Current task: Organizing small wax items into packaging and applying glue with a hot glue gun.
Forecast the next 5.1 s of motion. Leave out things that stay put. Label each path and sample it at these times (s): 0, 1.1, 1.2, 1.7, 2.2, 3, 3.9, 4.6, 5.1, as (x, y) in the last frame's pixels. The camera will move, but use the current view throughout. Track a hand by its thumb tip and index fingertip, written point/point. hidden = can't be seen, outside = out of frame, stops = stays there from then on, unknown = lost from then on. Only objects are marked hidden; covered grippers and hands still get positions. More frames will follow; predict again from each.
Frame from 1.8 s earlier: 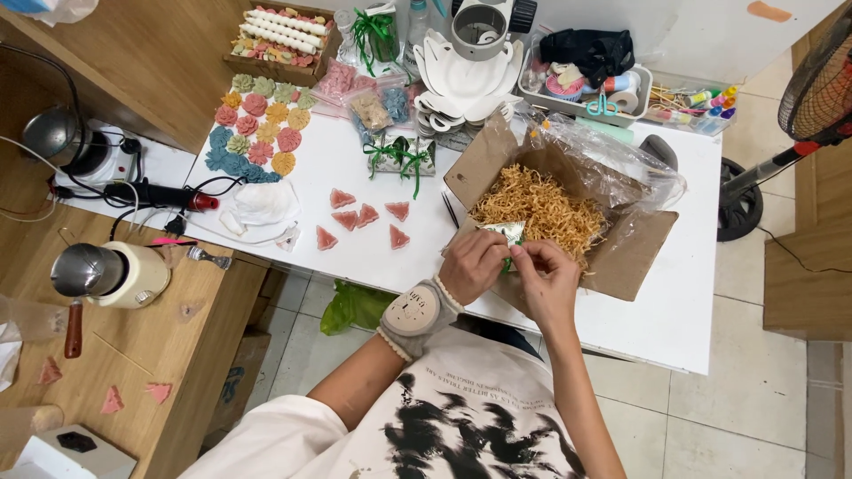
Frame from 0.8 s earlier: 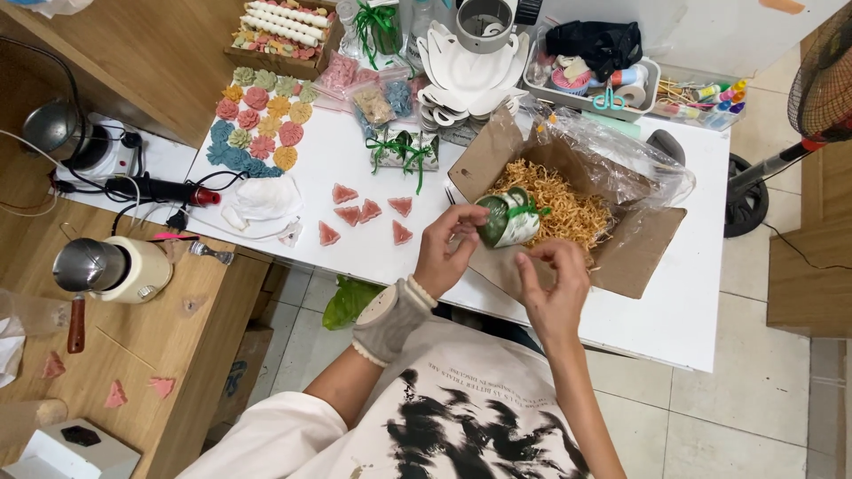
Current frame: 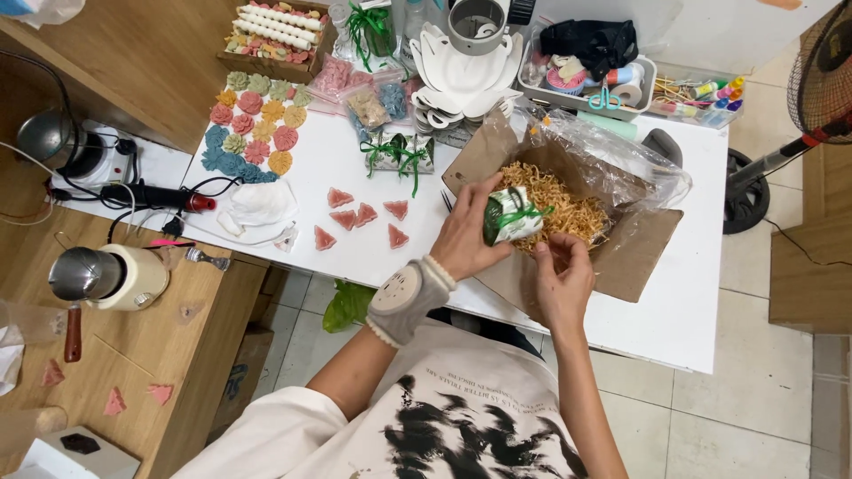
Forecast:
wrapped green candle jar with green ribbon: (511, 216) (493, 233) (493, 233) (489, 231) (491, 231) (491, 230) (486, 231) (489, 235) (444, 225)
left hand: (506, 248)/(497, 176) (495, 247)/(501, 209) (495, 247)/(500, 208) (497, 249)/(497, 206) (496, 247)/(494, 205) (493, 233)/(490, 222) (481, 234)/(479, 234) (473, 238)/(468, 220) (445, 255)/(427, 206)
right hand: (539, 246)/(551, 239) (495, 265)/(497, 262) (491, 272)/(494, 267) (512, 248)/(520, 240) (521, 257)/(519, 251) (514, 236)/(514, 233) (502, 247)/(506, 242) (523, 242)/(526, 233) (512, 271)/(520, 233)

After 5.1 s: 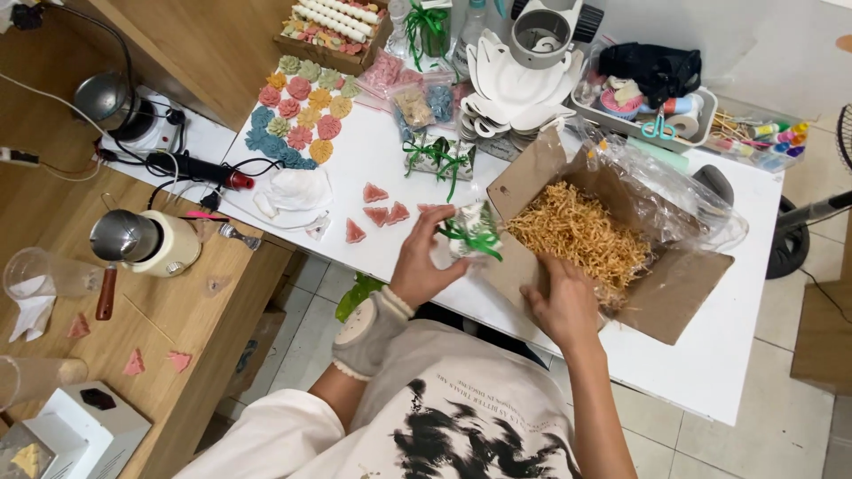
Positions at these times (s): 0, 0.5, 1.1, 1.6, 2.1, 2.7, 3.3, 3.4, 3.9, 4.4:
wrapped green candle jar with green ribbon: (471, 233) (481, 177) (496, 165) (496, 165) (496, 165) (496, 165) (496, 165) (496, 165) (496, 165) (495, 149)
cardboard box of shredded paper: (599, 239) (630, 237) (650, 240) (645, 241) (654, 241) (639, 253) (643, 246) (643, 246) (643, 246) (637, 235)
left hand: (468, 262)/(457, 211) (472, 201)/(469, 159) (490, 219)/(510, 208) (492, 221)/(497, 217) (586, 246)/(598, 234) (573, 250)/(589, 245) (530, 252)/(527, 229) (536, 254)/(538, 245) (550, 237)/(563, 226) (509, 176)/(525, 161)
right hand: (532, 287)/(545, 250) (590, 288)/(590, 274) (594, 288)/(594, 266) (616, 295)/(615, 278) (622, 286)/(625, 278) (528, 303)/(529, 291) (655, 242)/(652, 227) (645, 243)/(646, 223) (561, 238)/(560, 226) (677, 226)/(675, 212)

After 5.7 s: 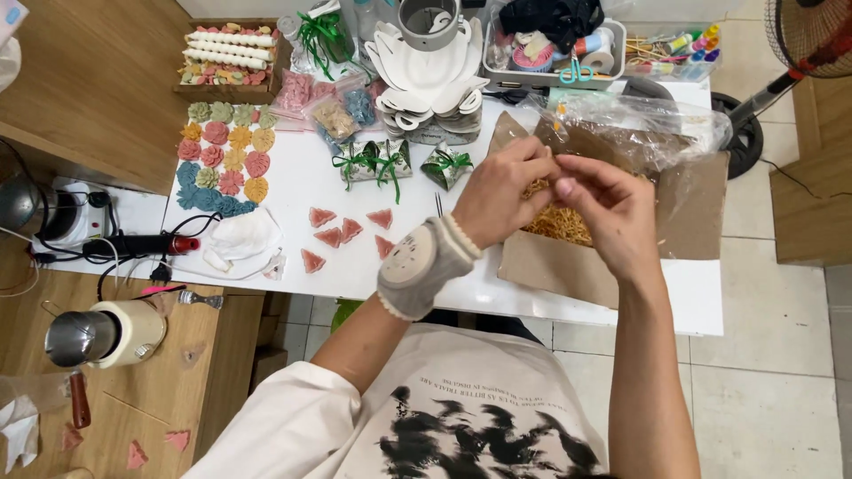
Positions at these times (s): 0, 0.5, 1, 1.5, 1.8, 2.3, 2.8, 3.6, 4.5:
left hand: (558, 191)/(554, 179) (511, 194)/(498, 188) (512, 229)/(522, 252) (503, 270)/(503, 281) (504, 273)/(503, 285) (509, 279)/(502, 289) (463, 260)/(467, 262) (312, 338)/(313, 339) (262, 426)/(265, 425)
right hand: (564, 187)/(568, 152) (616, 214)/(613, 198) (539, 290)/(547, 283) (560, 262)/(551, 255) (543, 209)/(539, 206) (564, 222)/(535, 197) (641, 233)/(654, 237) (388, 314)/(395, 309) (309, 283)/(298, 273)

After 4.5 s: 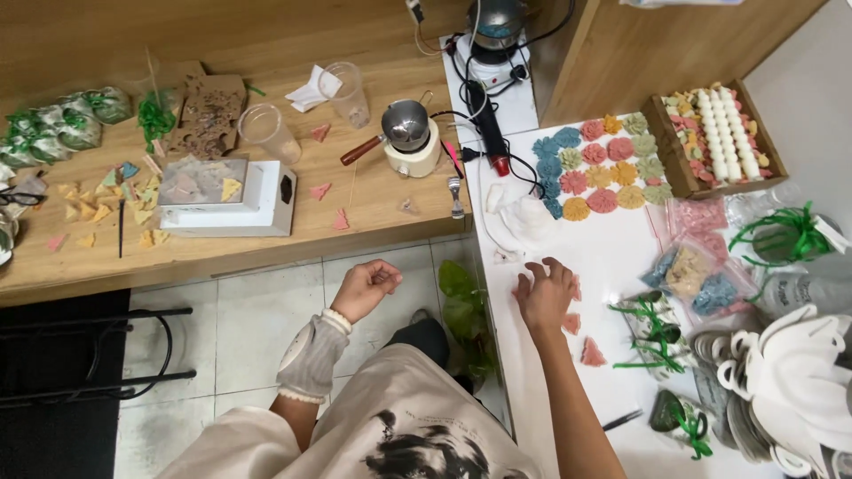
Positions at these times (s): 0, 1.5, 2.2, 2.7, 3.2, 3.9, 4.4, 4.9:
left hand: (398, 276)/(397, 277) (403, 163)/(403, 168) (414, 248)/(413, 251) (443, 278)/(440, 281) (474, 284)/(473, 278) (474, 278)/(472, 275) (446, 277)/(448, 274) (371, 200)/(374, 196)
right hand: (523, 276)/(530, 263) (584, 185)/(600, 182) (432, 314)/(441, 316) (442, 306)/(445, 307) (471, 293)/(474, 293) (456, 292)/(459, 292) (450, 280)/(454, 280) (434, 245)/(441, 245)

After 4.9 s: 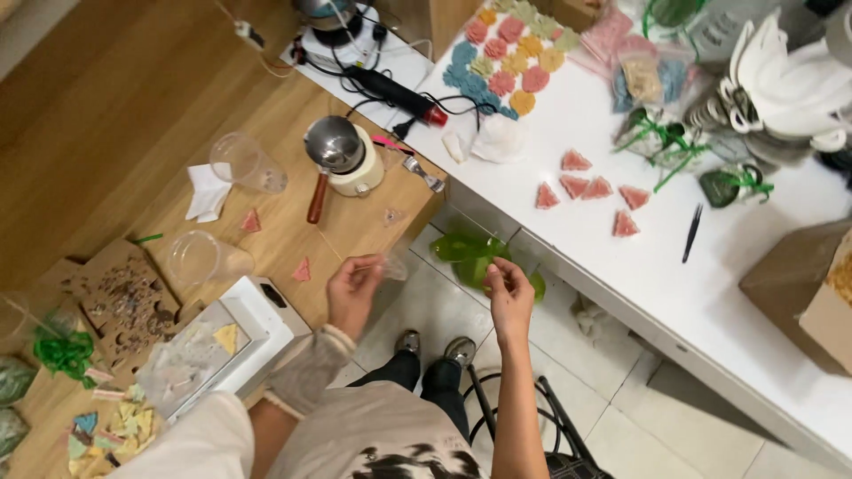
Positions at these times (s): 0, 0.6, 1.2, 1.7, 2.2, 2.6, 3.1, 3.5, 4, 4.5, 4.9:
white handheld mini blower: hidden hidden hidden outside outside outside outside outside outside (789, 430) (780, 343)
pink tree-shaped wax piece: (546, 197) (546, 197) (546, 197) (546, 197) (546, 197) (546, 197) (546, 197) (546, 197) (546, 197) (617, 273) (733, 246)
small clear plastic mold: (391, 266) (265, 373) (384, 296) (401, 291) (420, 285) (438, 280) (438, 280) (438, 280) (438, 280) hidden hidden
left hand: (379, 269)/(378, 263) (321, 345)/(302, 326) outside outside outside outside outside outside (600, 360)/(599, 330) (613, 293)/(618, 252) (700, 268)/(753, 224)
right hand: (494, 270)/(495, 262) (325, 353)/(306, 320) (404, 257)/(418, 231) unknown

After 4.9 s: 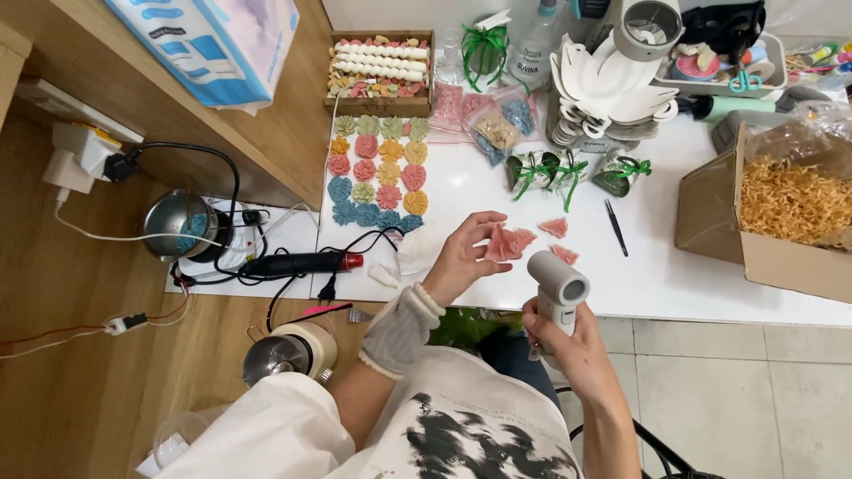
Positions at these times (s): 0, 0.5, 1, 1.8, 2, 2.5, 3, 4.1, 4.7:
white handheld mini blower: (556, 295) (563, 286) (573, 277) (575, 283) (587, 283) (581, 295) (565, 307) (562, 310) (574, 303)
pink tree-shaped wax piece: (501, 245) (517, 226) (524, 233) (521, 242) (517, 243) (521, 245) (529, 245) (529, 247) (519, 244)
left hand: (498, 266)/(502, 217) (493, 214)/(516, 192) (500, 214)/(525, 199) (503, 229)/(523, 209) (500, 230)/(521, 211) (504, 230)/(522, 216) (522, 261)/(533, 213) (522, 262)/(537, 212) (517, 269)/(527, 211)
right hand: (529, 319)/(534, 305) (528, 311)/(540, 285) (546, 306)/(562, 275) (558, 314)/(566, 281) (560, 313)/(573, 286) (555, 318)/(566, 295) (549, 327)/(560, 301) (548, 332)/(558, 309) (554, 327)/(566, 306)

